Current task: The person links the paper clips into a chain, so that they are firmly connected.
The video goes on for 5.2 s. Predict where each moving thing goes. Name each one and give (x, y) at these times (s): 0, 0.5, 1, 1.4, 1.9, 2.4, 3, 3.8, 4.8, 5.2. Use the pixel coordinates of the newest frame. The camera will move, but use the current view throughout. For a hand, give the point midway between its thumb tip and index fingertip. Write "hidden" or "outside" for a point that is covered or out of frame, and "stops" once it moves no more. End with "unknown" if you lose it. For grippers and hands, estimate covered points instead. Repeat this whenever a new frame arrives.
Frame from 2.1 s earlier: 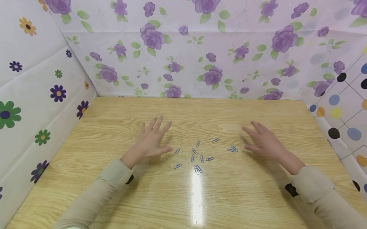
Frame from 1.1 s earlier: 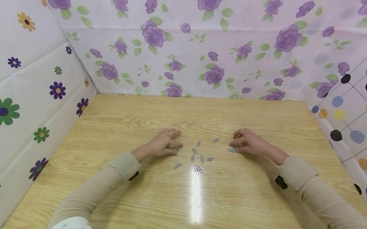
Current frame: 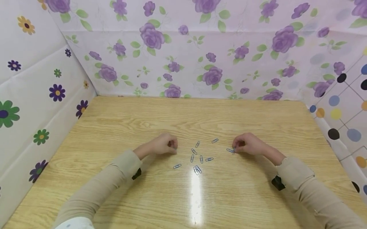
blue paper clip: (175, 150) (180, 143) (186, 139) (191, 138) (198, 137) (207, 139) (208, 140) (204, 141) (199, 140) (198, 140)
blue paper clip: (234, 150) (232, 148) (229, 142) (227, 141) (219, 140) (212, 140) (212, 142) (213, 142) (208, 142) (208, 143)
left hand: (175, 150) (176, 142) (181, 138) (186, 137) (195, 136) (202, 137) (202, 139) (206, 141) (202, 142) (202, 142)
right hand: (230, 149) (230, 147) (228, 142) (226, 140) (218, 140) (212, 141) (213, 143) (212, 143) (225, 144) (227, 146)

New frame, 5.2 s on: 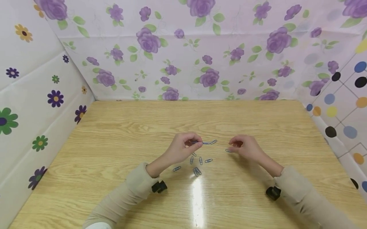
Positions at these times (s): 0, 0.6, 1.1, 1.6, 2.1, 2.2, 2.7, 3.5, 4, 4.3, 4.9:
blue paper clip: (229, 151) (229, 151) (229, 151) (229, 149) (229, 149) (229, 149) (229, 149) (227, 146) (225, 146) (224, 145) (219, 149)
right hand: (226, 146) (227, 150) (227, 151) (227, 146) (227, 146) (227, 146) (228, 146) (222, 145) (220, 145) (220, 143) (218, 147)

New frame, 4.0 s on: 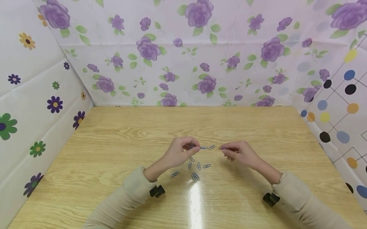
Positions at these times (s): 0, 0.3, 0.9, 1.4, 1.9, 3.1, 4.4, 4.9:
blue paper clip: (223, 150) (222, 149) (217, 153) (212, 149) (205, 147) stops
right hand: (218, 149) (218, 148) (216, 151) (212, 149) (206, 148) stops

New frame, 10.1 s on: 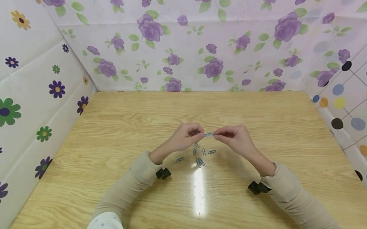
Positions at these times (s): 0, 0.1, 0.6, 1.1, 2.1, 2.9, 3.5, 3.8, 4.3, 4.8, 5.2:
blue paper clip: (210, 135) (210, 135) (209, 137) (210, 134) (208, 134) (205, 136) (200, 135) stops
blue paper clip: (212, 152) (212, 152) (212, 152) (212, 152) (212, 152) (212, 152) (212, 152) (212, 152) (212, 153) (212, 150) (213, 143)
left hand: (201, 136) (201, 136) (200, 136) (199, 134) (201, 134) (197, 137) (193, 137) stops
right hand: (211, 135) (211, 135) (209, 137) (211, 136) (209, 136) (212, 141) (211, 147) (211, 151) (211, 152) (212, 150) (212, 143)

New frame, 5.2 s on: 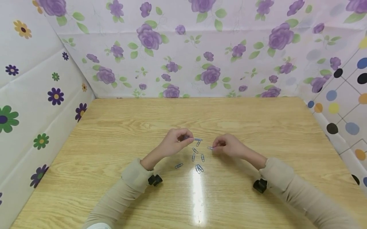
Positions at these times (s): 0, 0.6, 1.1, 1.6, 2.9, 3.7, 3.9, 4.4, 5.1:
blue paper clip: (198, 139) (198, 140) (200, 141) (201, 139) (200, 136) (198, 138) (196, 139) (191, 137) (188, 136)
blue paper clip: (211, 148) (210, 142) (209, 140) (206, 138) (206, 137) (205, 138) (204, 139) (201, 138) (196, 137)
left hand: (191, 140) (192, 141) (193, 142) (195, 140) (194, 135) (198, 139) (199, 139) (195, 138) (191, 137)
right hand: (210, 148) (211, 141) (208, 139) (206, 136) (205, 136) (205, 134) (204, 135) (202, 136) (198, 140)

